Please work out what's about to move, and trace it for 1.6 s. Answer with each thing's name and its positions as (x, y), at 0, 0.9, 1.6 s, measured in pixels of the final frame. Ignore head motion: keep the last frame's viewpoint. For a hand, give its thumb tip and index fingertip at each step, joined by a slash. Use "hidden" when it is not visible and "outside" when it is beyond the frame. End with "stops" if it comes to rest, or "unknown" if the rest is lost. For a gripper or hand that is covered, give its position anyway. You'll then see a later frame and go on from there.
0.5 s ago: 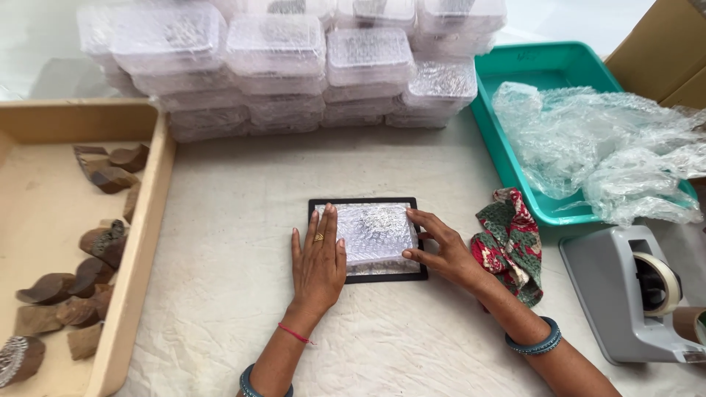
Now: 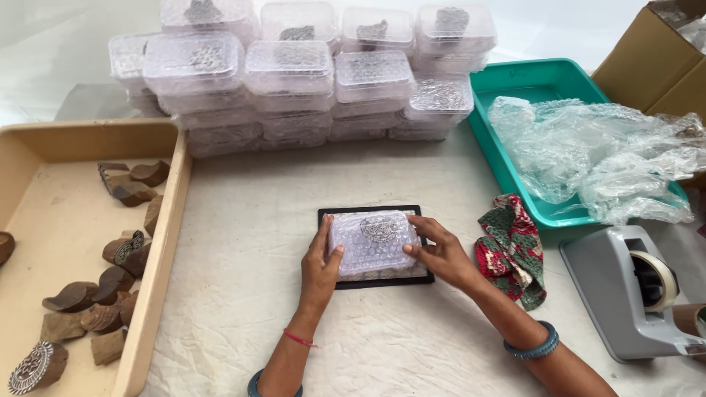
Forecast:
left hand: (341, 247)/(327, 215) (331, 244)/(330, 226) (347, 250)/(340, 231)
right hand: (404, 248)/(405, 219) (410, 247)/(412, 229) (400, 255)/(406, 239)

